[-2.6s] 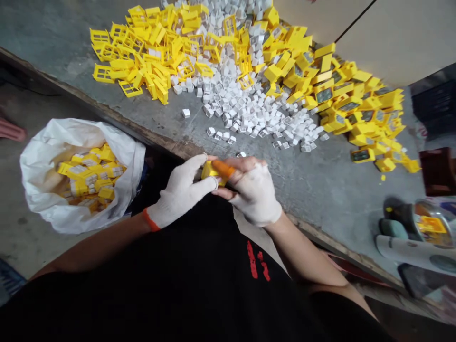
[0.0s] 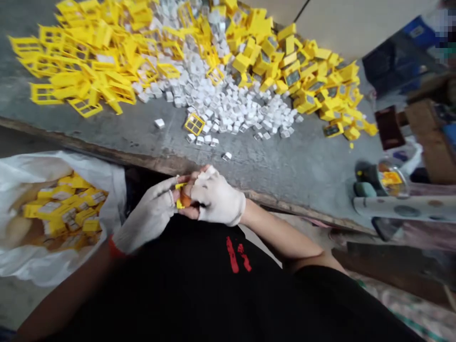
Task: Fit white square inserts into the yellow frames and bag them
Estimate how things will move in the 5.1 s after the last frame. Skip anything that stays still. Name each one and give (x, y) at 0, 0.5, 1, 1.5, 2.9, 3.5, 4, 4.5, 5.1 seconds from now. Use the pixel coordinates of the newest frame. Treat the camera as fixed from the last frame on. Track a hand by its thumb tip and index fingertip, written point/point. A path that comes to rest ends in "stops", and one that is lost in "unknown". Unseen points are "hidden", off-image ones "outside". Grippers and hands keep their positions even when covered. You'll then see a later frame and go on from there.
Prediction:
yellow window frame: (180, 197) (195, 180) (195, 181) (200, 181) (189, 182) (177, 180) (190, 175) (183, 170) (203, 181)
white square insert: (227, 156) (226, 161) (198, 186) (202, 190) (188, 190) (170, 188) (178, 177) (184, 168) (208, 186)
white square insert: (214, 142) (214, 142) (214, 142) (208, 173) (190, 176) (178, 176) (183, 169) (187, 164) (208, 175)
white square insert: (207, 139) (207, 139) (207, 139) (207, 139) (199, 183) (181, 184) (185, 177) (189, 172) (208, 185)
left hand: (183, 184)/(188, 176) (195, 171)/(196, 170) (193, 176)/(193, 170) (197, 178)/(195, 170) (186, 178)/(184, 172) (167, 171)/(174, 176) unknown
right hand: (176, 210)/(186, 205) (222, 163)/(217, 162) (220, 159)/(212, 151) (206, 166)/(212, 170) (192, 181)/(200, 179) (191, 143)/(188, 145) (191, 174)/(187, 168) (231, 71)/(237, 75) (241, 153)/(241, 150)

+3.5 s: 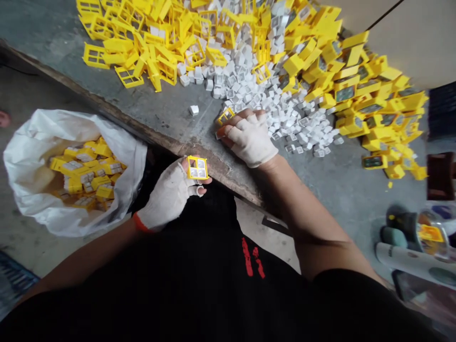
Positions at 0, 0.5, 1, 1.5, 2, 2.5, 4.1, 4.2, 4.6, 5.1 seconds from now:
yellow window frame: (197, 168) (211, 167) (203, 160) (224, 176) (232, 182) (227, 185) hidden hidden hidden hidden
yellow plastic housing: hidden hidden hidden (267, 172) (262, 167) (241, 186) hidden hidden hidden hidden
yellow window frame: (226, 116) (226, 116) (226, 116) (226, 116) (226, 116) (226, 116) (228, 119) (227, 120) (181, 160) (172, 153)
white square insert: (194, 173) (202, 165) (209, 158) (234, 182) (237, 193) hidden hidden hidden hidden hidden
white square insert: (201, 163) (205, 159) (208, 155) (231, 171) (239, 180) hidden hidden hidden hidden hidden
white square insert: (202, 173) (206, 168) (209, 163) (230, 181) (237, 190) hidden hidden hidden hidden hidden
white square insert: (194, 110) (194, 110) (194, 110) (194, 110) (194, 110) (194, 110) (194, 110) (194, 110) (194, 110) (185, 146)
right hand: (218, 135)/(214, 136) (213, 166)/(209, 159) (279, 69)/(285, 74) (267, 158)/(267, 155) (252, 180)/(255, 153) (238, 202)/(230, 170) (220, 129)/(229, 102) (224, 131)/(230, 106) (188, 158)/(190, 138) (184, 147)/(184, 147)

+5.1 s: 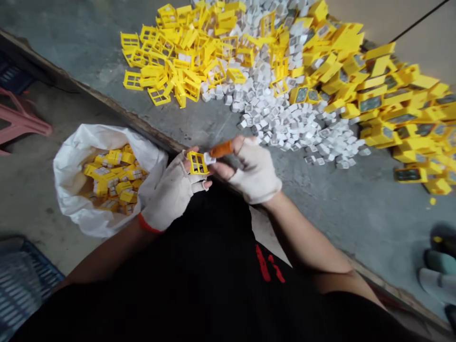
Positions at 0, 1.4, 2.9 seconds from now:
yellow window frame: (197, 163) (239, 182) (241, 184)
white square insert: (209, 158) (229, 184) (230, 187)
white square insert: hidden (243, 156) (226, 176)
left hand: (192, 157)/(196, 151) (229, 173)/(227, 173) (231, 178)/(225, 175)
right hand: (208, 158)/(206, 157) (242, 164)/(239, 154) (254, 172)/(250, 161)

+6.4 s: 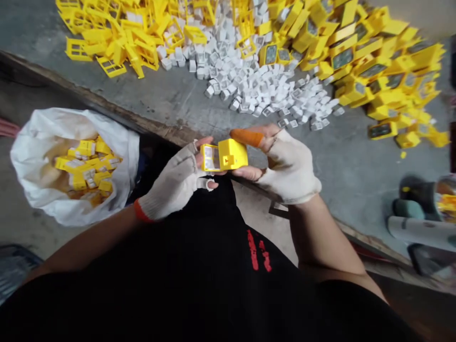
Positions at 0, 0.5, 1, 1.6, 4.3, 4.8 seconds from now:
yellow window frame: (211, 158) (207, 163) (206, 164) (204, 167) hidden hidden
yellow plastic housing: (233, 154) (221, 159) (223, 163) (218, 168) hidden hidden
left hand: (209, 153)/(211, 141) (214, 162)/(218, 154) (209, 161)/(211, 152) (209, 168)/(213, 150) unknown
right hand: (233, 170)/(227, 137) (220, 177)/(212, 147) (218, 177)/(216, 149) (213, 185)/(211, 164) unknown

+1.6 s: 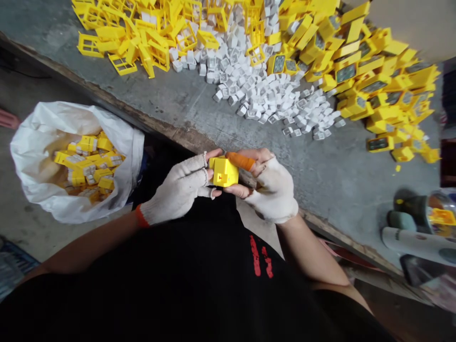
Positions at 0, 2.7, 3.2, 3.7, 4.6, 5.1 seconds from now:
yellow window frame: hidden hidden (208, 42) (196, 125) (206, 159) (206, 149)

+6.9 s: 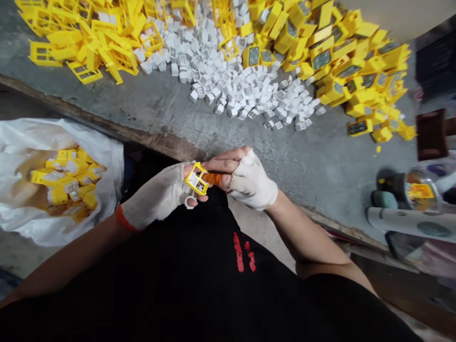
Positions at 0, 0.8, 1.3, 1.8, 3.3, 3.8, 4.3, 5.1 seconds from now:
yellow window frame: (197, 178) (190, 164) (200, 166) (186, 161) hidden (199, 151) (196, 165) (193, 174)
yellow plastic housing: (359, 127) (359, 127) (359, 127) (359, 127) hidden (254, 143) (252, 151) (210, 171)
white square insert: (193, 179) (186, 168) (194, 167) (181, 165) hidden (195, 155) (191, 169) hidden
white square insert: (203, 170) (195, 161) (205, 163) (191, 158) hidden (204, 147) (201, 160) hidden
white square insert: hidden (230, 134) (220, 145) (182, 155) hidden (195, 146) (192, 158) hidden
white square insert: hidden hidden hidden (218, 106) hidden (203, 156) (200, 170) hidden
left hand: (198, 163)/(200, 171) (189, 155)/(191, 156) (196, 160)/(202, 158) (182, 156)/(188, 155) unknown
right hand: (210, 182)/(198, 183) (233, 140)/(229, 136) (214, 150)/(213, 143) (223, 118)/(214, 110) unknown

